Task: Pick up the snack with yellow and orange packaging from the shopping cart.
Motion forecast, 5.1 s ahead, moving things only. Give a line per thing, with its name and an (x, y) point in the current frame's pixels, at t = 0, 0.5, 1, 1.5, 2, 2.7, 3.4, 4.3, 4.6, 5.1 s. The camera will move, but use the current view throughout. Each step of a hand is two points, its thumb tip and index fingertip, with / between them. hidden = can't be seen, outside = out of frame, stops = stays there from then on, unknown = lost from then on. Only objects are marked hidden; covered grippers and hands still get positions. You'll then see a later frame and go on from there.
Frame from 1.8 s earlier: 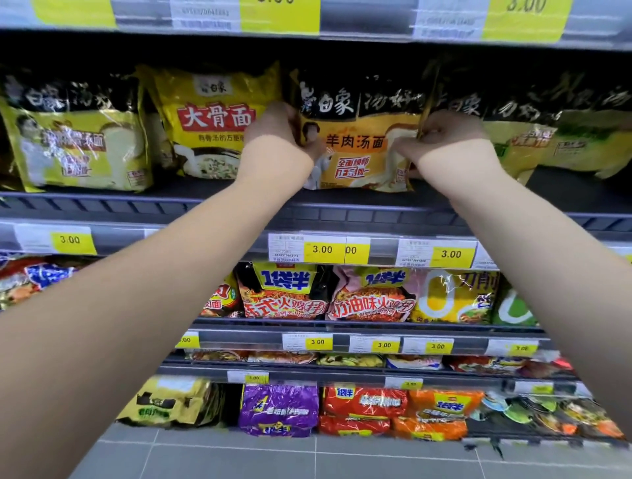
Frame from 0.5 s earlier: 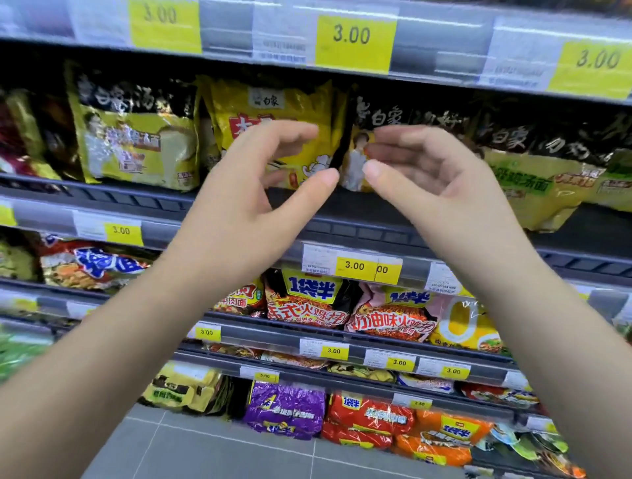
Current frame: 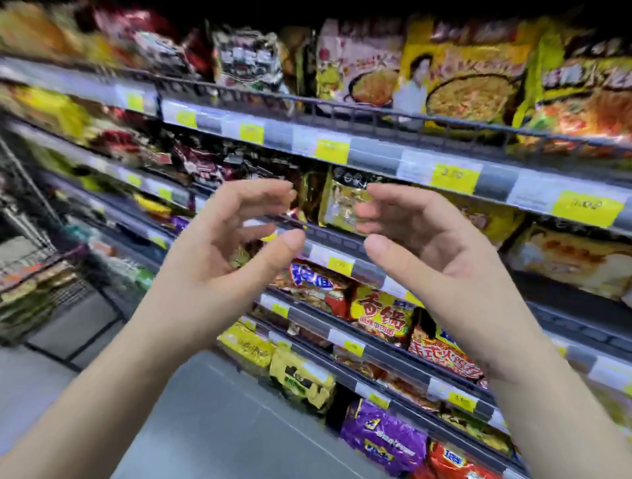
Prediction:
red-orange Dayuzhu noodle packet: hidden hidden (39, 276) (39, 276) (39, 276) (39, 276) (39, 276) (39, 276) (44, 273) (52, 278)
left hand: (294, 231)/(288, 191) outside outside outside outside outside outside outside outside outside
right hand: (376, 243)/(371, 196) outside outside outside outside outside outside (27, 255)/(32, 253) (31, 254)/(41, 251) (27, 268)/(52, 260)

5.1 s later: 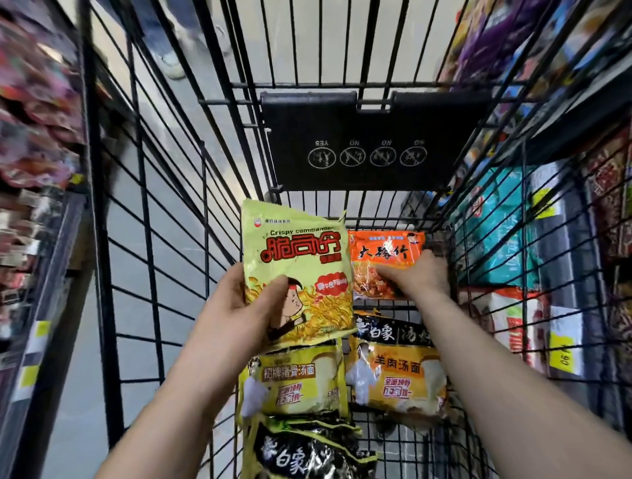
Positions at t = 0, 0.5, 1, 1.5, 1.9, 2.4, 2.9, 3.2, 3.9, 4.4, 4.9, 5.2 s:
light green Crispy Commander snack packet: (296, 274) (275, 266) (243, 282) hidden hidden hidden hidden hidden hidden hidden hidden hidden
red-orange Dayuzhu noodle packet: (385, 264) (386, 274) (456, 254) hidden hidden hidden hidden hidden hidden hidden hidden hidden
left hand: (279, 273)/(279, 266) (252, 273)/(258, 263) (197, 286)/(217, 264) unknown
right hand: (376, 264)/(419, 259) (375, 275)/(406, 277) (468, 273)/(467, 258) unknown

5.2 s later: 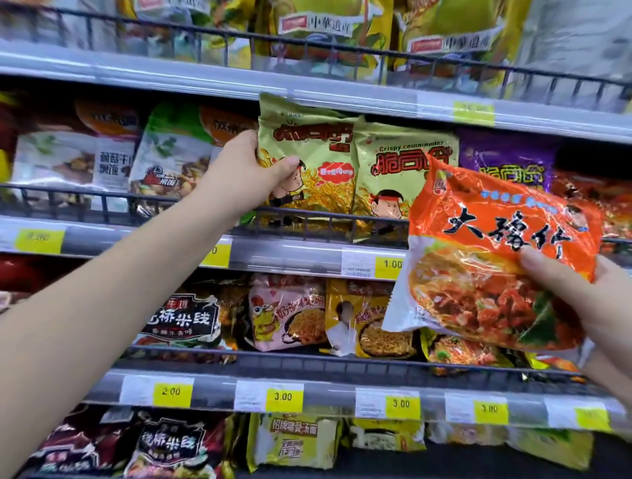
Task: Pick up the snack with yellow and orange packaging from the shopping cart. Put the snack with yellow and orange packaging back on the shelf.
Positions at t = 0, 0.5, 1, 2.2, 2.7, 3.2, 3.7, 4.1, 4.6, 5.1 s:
red-orange Dayuzhu noodle packet: (499, 257) (466, 266) (476, 260) outside (625, 197) (621, 200) (621, 203) (619, 207) outside hidden
left hand: (293, 158)/(283, 156) (295, 191)/(253, 157) (447, 256)/(428, 229) (620, 197)/(568, 187) (600, 222)/(559, 182) (584, 232)/(550, 185) (573, 228)/(562, 208) (580, 229)/(547, 189) outside/(606, 212) (383, 439)/(326, 381)
right hand: (556, 260)/(513, 238) (499, 288)/(476, 260) (504, 263)/(493, 241) outside outside outside/(630, 220) outside/(628, 206) outside outside (434, 412)/(390, 358)

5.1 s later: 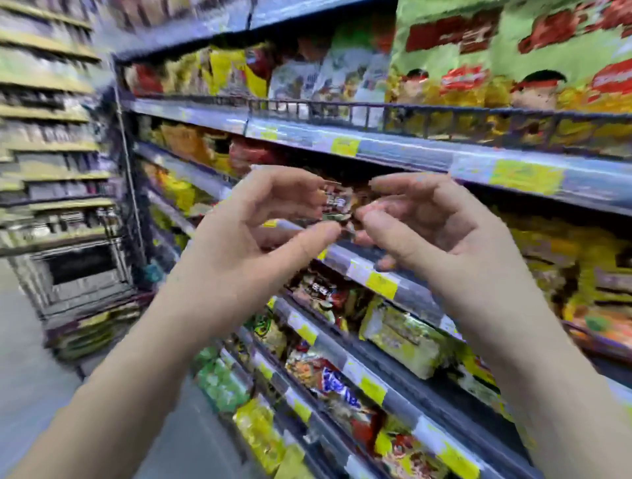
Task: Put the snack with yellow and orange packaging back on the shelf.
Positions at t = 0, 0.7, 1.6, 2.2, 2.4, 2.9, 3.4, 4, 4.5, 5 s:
yellow and black pork bone noodle packet: hidden (80, 324) (80, 324) (80, 324) (80, 324) (80, 324) (80, 324) (83, 321) (78, 316) (66, 281)
left hand: (335, 224)/(322, 186) (35, 228)/(32, 218) (34, 210)/(32, 210) (38, 233)/(36, 234) (53, 257)/(47, 259) (70, 308)/(55, 317) (73, 321)/(59, 328) (83, 315)/(65, 320) (79, 304)/(60, 313) (64, 273)/(62, 277)
right hand: (376, 221)/(377, 189) (94, 220)/(98, 211) (75, 202)/(77, 202) (71, 219)/(76, 221) (82, 231)/(88, 236) (112, 282)/(116, 283) (122, 295)/(136, 296) (123, 300)/(140, 299) (119, 302)/(139, 303) (115, 306)/(136, 308)

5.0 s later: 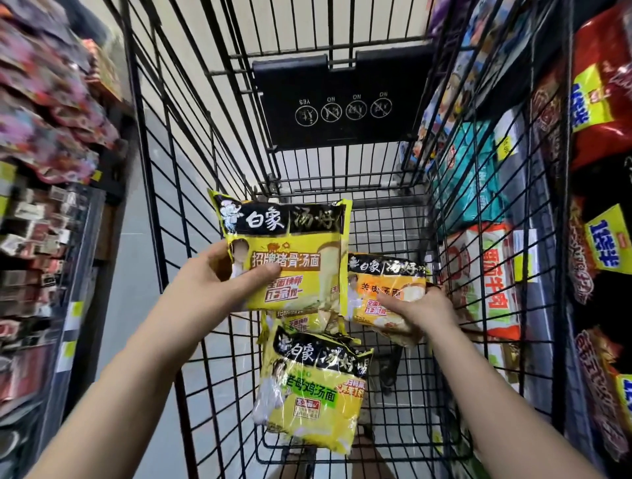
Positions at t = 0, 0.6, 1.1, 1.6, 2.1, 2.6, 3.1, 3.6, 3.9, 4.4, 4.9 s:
yellow and black pork bone noodle packet: (286, 255) (246, 222) hidden hidden hidden hidden hidden hidden hidden hidden hidden
orange and black mutton noodle packet: (387, 291) (413, 253) hidden hidden hidden hidden hidden hidden hidden hidden hidden
left hand: (279, 269)/(275, 262) (223, 247)/(224, 221) unknown
right hand: (377, 297)/(414, 300) (407, 265)/(444, 257) unknown

